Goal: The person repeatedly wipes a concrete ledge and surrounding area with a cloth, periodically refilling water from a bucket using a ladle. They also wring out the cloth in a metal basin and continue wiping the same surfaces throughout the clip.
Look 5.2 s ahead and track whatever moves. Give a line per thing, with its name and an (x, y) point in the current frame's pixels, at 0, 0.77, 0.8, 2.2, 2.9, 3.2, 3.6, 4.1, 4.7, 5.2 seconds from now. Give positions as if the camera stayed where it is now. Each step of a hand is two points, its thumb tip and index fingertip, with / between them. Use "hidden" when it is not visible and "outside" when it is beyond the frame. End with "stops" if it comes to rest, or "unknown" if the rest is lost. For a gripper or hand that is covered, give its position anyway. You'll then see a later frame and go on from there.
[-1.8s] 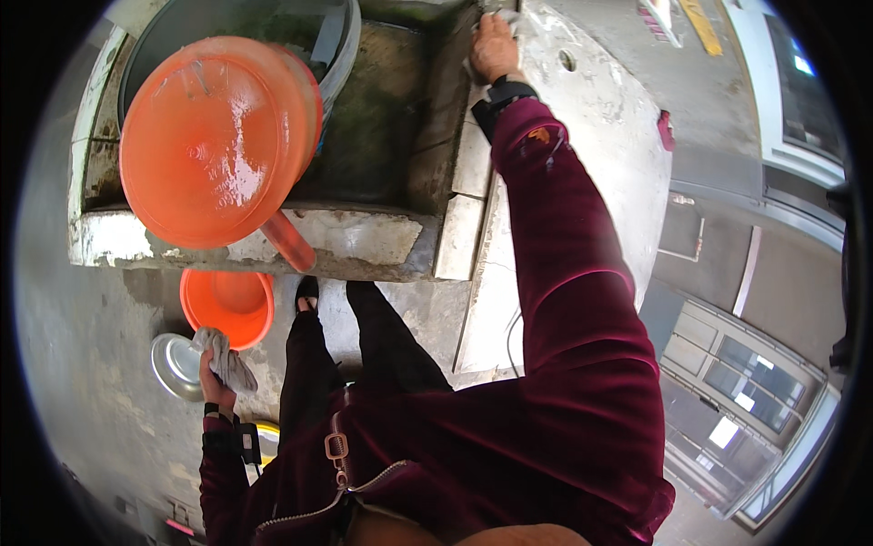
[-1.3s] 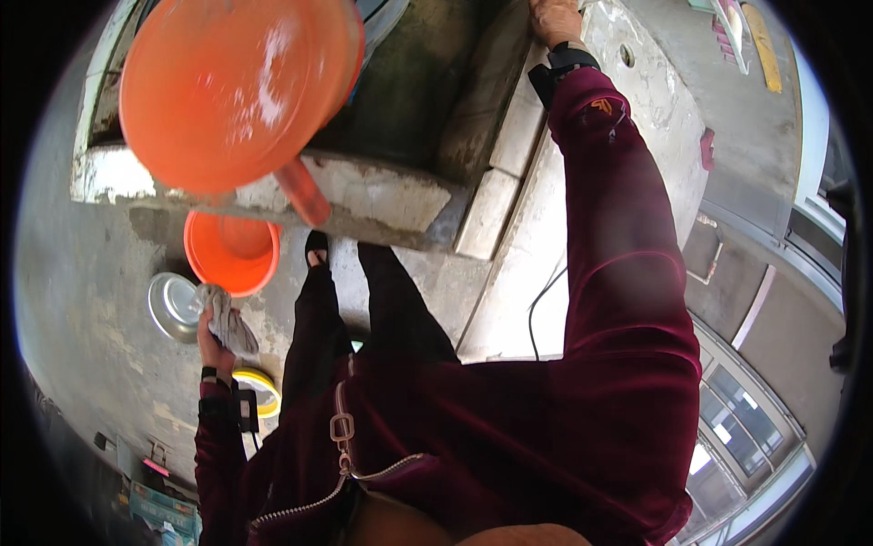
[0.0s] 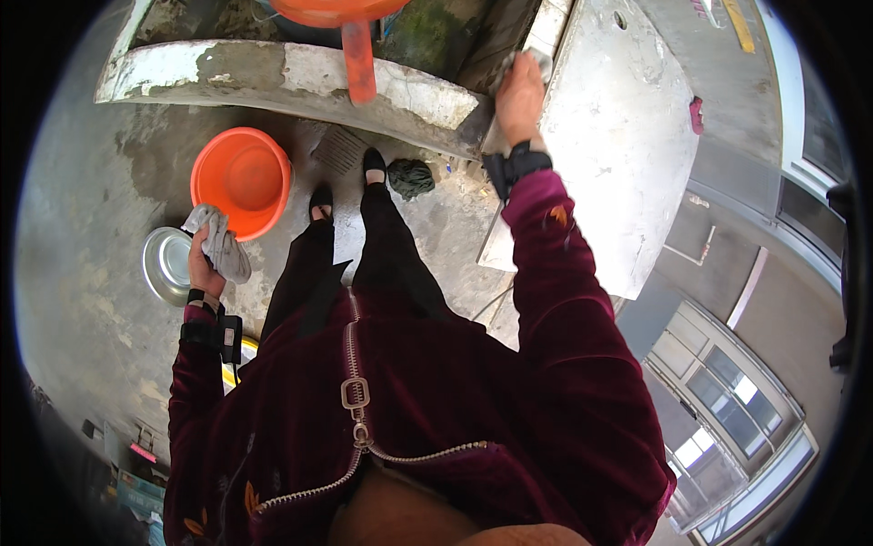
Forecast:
orange plastic ladle: (341, 11) (341, 11) (341, 11) (341, 11) (341, 11) (341, 11) (341, 11) (341, 11) (341, 11) outside
small grey rag: (529, 63) (499, 85) (490, 84) (485, 155) (447, 86) (444, 84) (448, 80) (471, 112) (469, 101) (469, 101)
large crumpled grey cloth: (220, 243) (223, 243) (223, 243) (228, 240) (219, 244) (214, 235) (211, 252) (207, 261) (205, 257) (208, 283)
left hand: (203, 226)/(218, 218) (207, 226)/(221, 215) (206, 226)/(219, 215) (215, 221)/(229, 215) (204, 226)/(218, 217) (207, 214)/(223, 215) (198, 234)/(209, 224) (193, 243)/(206, 231) (192, 245)/(203, 233) (190, 272)/(197, 260)
right hand: (509, 71)/(515, 58) (480, 104)/(479, 88) (464, 111)/(465, 94) (487, 161)/(496, 140) (425, 121)/(422, 97) (428, 128)/(422, 106) (420, 108)/(414, 90) (448, 137)/(449, 123) (363, 81)/(404, 47) (431, 46)/(452, 46)

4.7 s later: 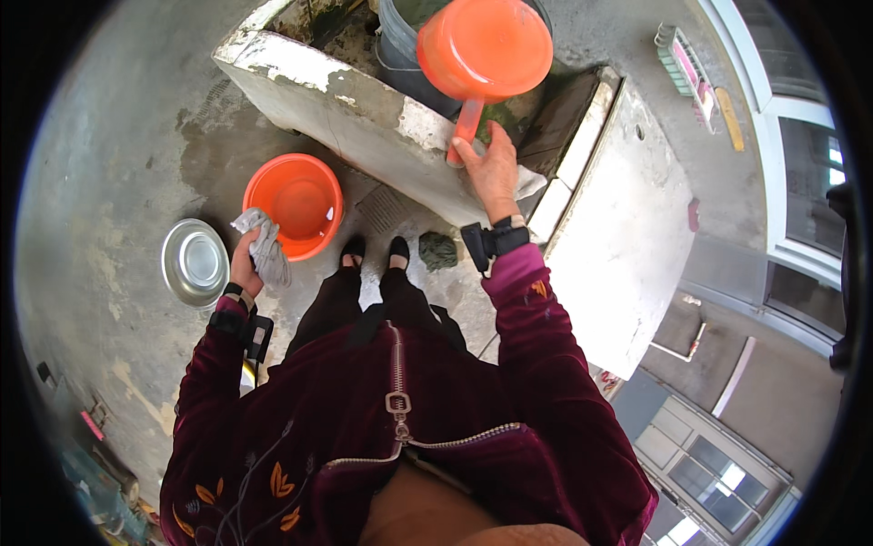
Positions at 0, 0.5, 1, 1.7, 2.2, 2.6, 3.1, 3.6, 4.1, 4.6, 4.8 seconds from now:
orange plastic ladle: (484, 52) (554, 69) (625, 201) stops
small grey rag: (527, 180) (527, 180) (527, 180) (518, 170) (425, 97) (512, 167) (424, 102) (476, 118) (363, 47) (397, 58) (410, 63)
large crumpled grey cloth: (263, 246) (253, 273) (261, 253) (263, 272) (261, 277) (265, 275) (267, 281) (271, 291) stops
left hand: (256, 229)/(268, 225) (240, 255)/(249, 249) (252, 238)/(263, 236) (252, 255)/(265, 252) (249, 262)/(259, 255) (251, 258)/(264, 253) (251, 266)/(264, 262) (254, 277)/(267, 272) (256, 280)/(270, 275) (253, 281)/(267, 275) (255, 276)/(268, 267)
right hand: (458, 141)/(491, 124) (512, 129)/(524, 132) (595, 216)/(595, 229) (474, 159)/(482, 154) (405, 123)/(410, 108) (490, 179)/(495, 164) (412, 113)/(416, 99) (456, 125)/(453, 113) (352, 52)/(352, 42) (368, 48)/(370, 41) (400, 70)/(399, 58)

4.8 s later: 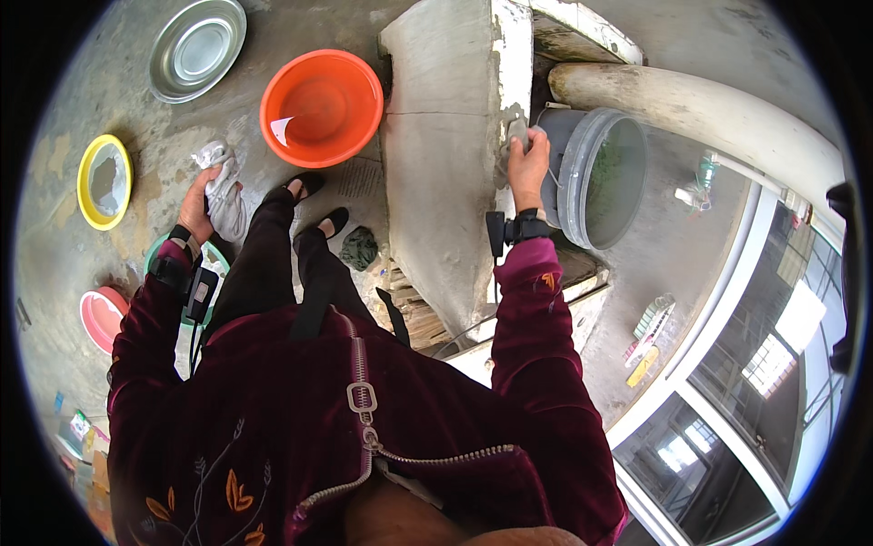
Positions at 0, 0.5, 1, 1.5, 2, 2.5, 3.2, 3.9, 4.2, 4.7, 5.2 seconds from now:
small grey rag: (521, 134) (509, 247) (499, 226) (495, 186) (483, 175) (473, 286) (431, 285) (516, 288) (476, 304) (440, 321) (519, 285)
large crumpled grey cloth: (224, 191) (215, 198) (222, 184) (228, 180) (224, 175) (229, 176) (236, 172) (243, 179) (241, 175) (234, 169) (243, 177)
left hand: (216, 167)/(234, 166) (207, 175)/(222, 174) (219, 157)/(234, 158) (227, 156)/(242, 155) (225, 152)/(238, 153) (231, 153)/(246, 148) (244, 147)/(260, 148) (254, 156)/(269, 157) (252, 154)/(267, 156) (246, 144)/(262, 147) (255, 155)/(268, 158)
right hand: (515, 141)/(526, 133) (509, 246)/(520, 241) (496, 234)/(509, 229) (495, 204)/(507, 201) (483, 196)/(496, 196) (468, 307)/(480, 306) (429, 321)/(442, 322) (517, 316)/(527, 318) (467, 335)/(479, 339) (438, 348)/(451, 351) (523, 306)/(531, 311)

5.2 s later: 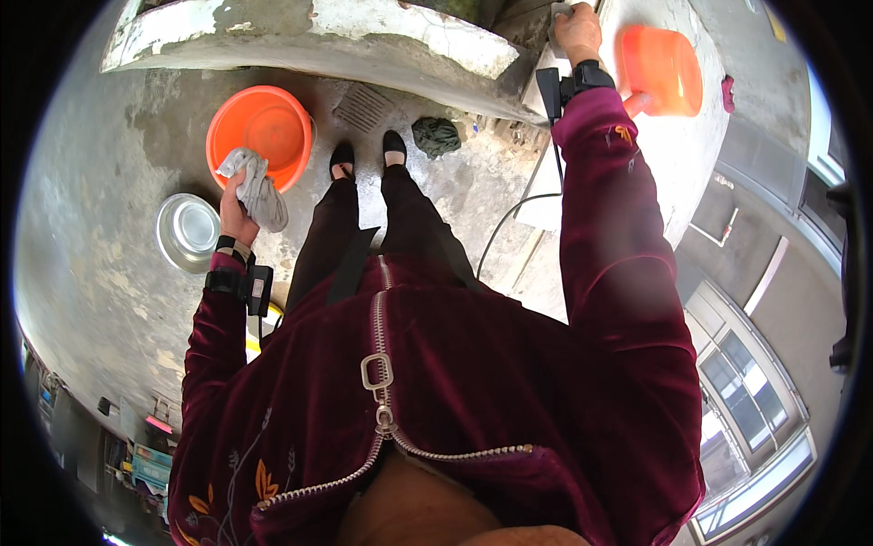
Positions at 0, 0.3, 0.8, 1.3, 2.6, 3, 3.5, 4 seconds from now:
small grey rag: (561, 19) (554, 30) (532, 113) (562, 21) (524, 109) (410, 17) (433, 45) (461, 60)
large crumpled grey cloth: (255, 188) (257, 187) (252, 191) (252, 195) (246, 192) (239, 191) (247, 185) (258, 167)
left hand: (241, 171)/(257, 163) (242, 169)/(257, 160) (236, 175)/(250, 163) (236, 178)/(252, 169) (230, 175)/(244, 166) (223, 173)/(238, 163) (232, 162)/(249, 153) (251, 143)/(268, 141)
right hand: (560, 14)/(573, 12) (549, 25)/(567, 24) (531, 109)/(545, 102) (558, 21)/(576, 17) (526, 110)/(534, 112) (426, 15)/(433, 15) (459, 47)/(465, 47) (497, 163)/(486, 175)

